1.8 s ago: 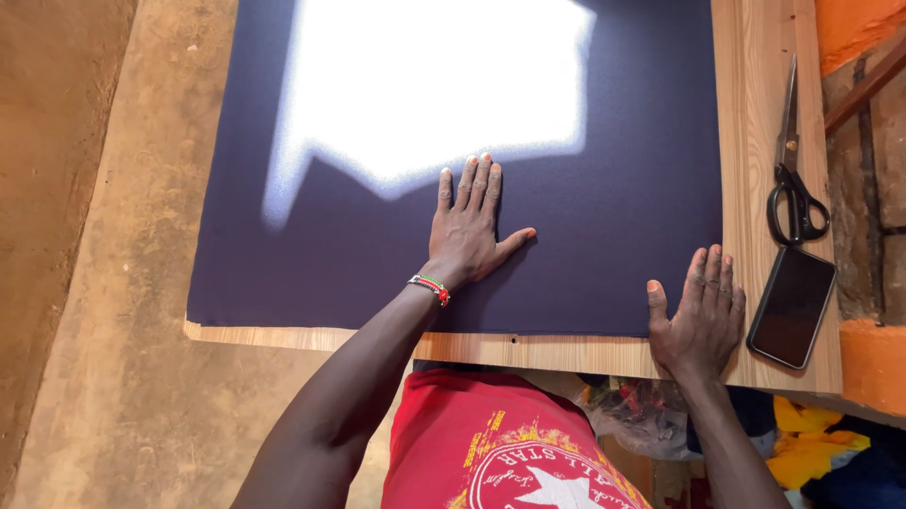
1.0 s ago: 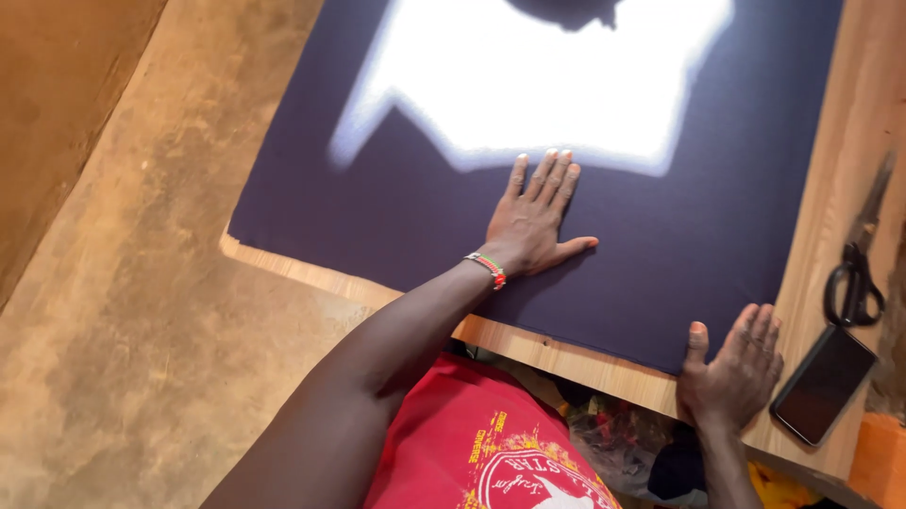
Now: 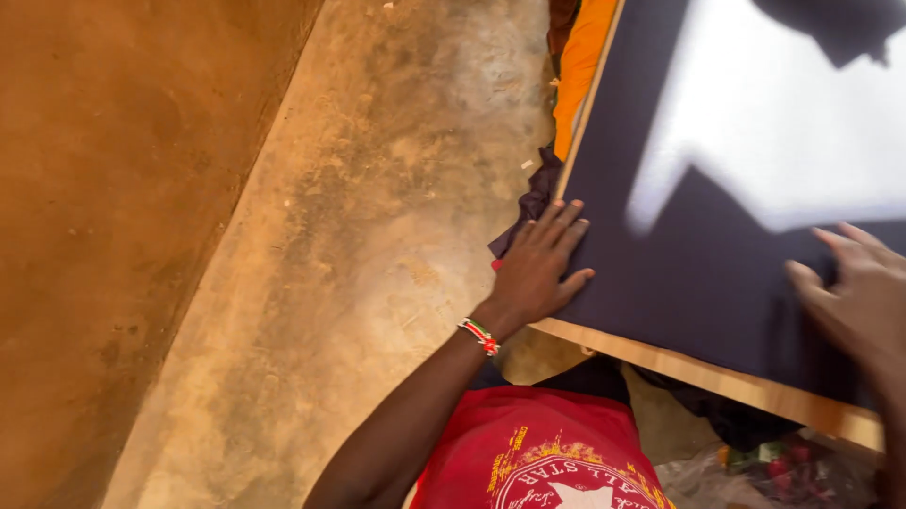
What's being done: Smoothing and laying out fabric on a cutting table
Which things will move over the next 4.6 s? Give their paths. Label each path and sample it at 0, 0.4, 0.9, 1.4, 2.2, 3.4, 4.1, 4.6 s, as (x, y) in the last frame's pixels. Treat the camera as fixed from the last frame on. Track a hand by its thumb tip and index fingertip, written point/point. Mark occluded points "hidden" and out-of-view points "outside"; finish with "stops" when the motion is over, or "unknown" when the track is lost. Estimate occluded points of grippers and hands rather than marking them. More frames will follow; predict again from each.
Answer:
long navy blue fabric piece: hidden hidden hidden hidden outside (364, 146) (303, 70) (331, 97)
left hand: (592, 275)/(587, 221) (587, 276)/(580, 229) (587, 275)/(579, 233) (392, 208)/(394, 184) (296, 136)/(295, 124) (263, 210)/(253, 206) (322, 179)/(324, 179) (303, 126)/(277, 135)
right hand: (790, 269)/(817, 225) (558, 193)/(591, 147) (558, 194)/(589, 152) (541, 180)/(574, 145) (425, 118)/(440, 117) (407, 256)/(404, 267) (266, 251)/(277, 270) (349, 309)/(345, 329)

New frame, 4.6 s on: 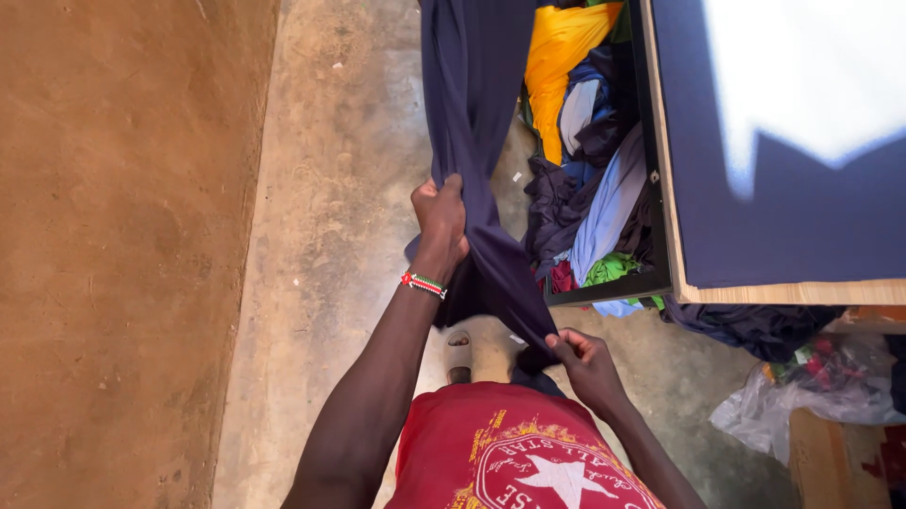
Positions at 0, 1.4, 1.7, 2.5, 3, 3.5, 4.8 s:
long navy blue fabric piece: (470, 148) (502, 166) (500, 173) (547, 196) (492, 186) (496, 196) (482, 213)
left hand: (458, 181)/(444, 196) (526, 278)/(519, 282) (516, 295)/(513, 303) (380, 312)/(371, 323) (519, 296)/(520, 298) (501, 293)/(506, 299) (490, 306)/(488, 304)
right hand: (549, 337)/(551, 357) (510, 302)/(537, 311) (508, 306)/(530, 316) (691, 278)/(698, 294) (524, 291)/(528, 290) (513, 314)/(521, 311) (496, 333)/(503, 322)

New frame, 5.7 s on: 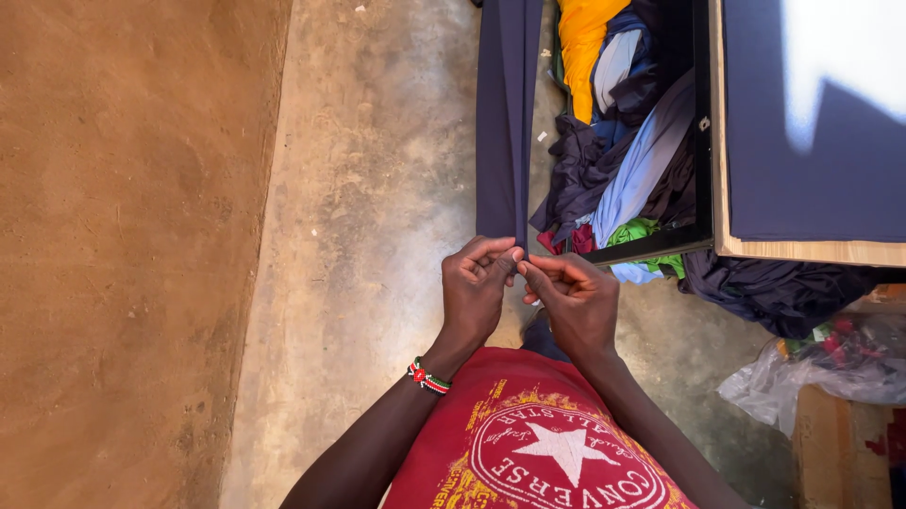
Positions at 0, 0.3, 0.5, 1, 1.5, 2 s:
long navy blue fabric piece: (505, 127) (500, 124) (503, 122) (517, 109) (531, 73) (517, 41)
left hand: (518, 247)/(517, 240) (515, 246)/(518, 245) (512, 244)/(518, 243) (523, 230)/(525, 234) (532, 190)/(526, 201) (528, 170)/(523, 166)
right hand: (524, 270)/(530, 255) (521, 261)/(530, 251) (526, 259)/(527, 244) (531, 252)/(522, 247) (543, 171)/(544, 178) (534, 145)/(531, 154)

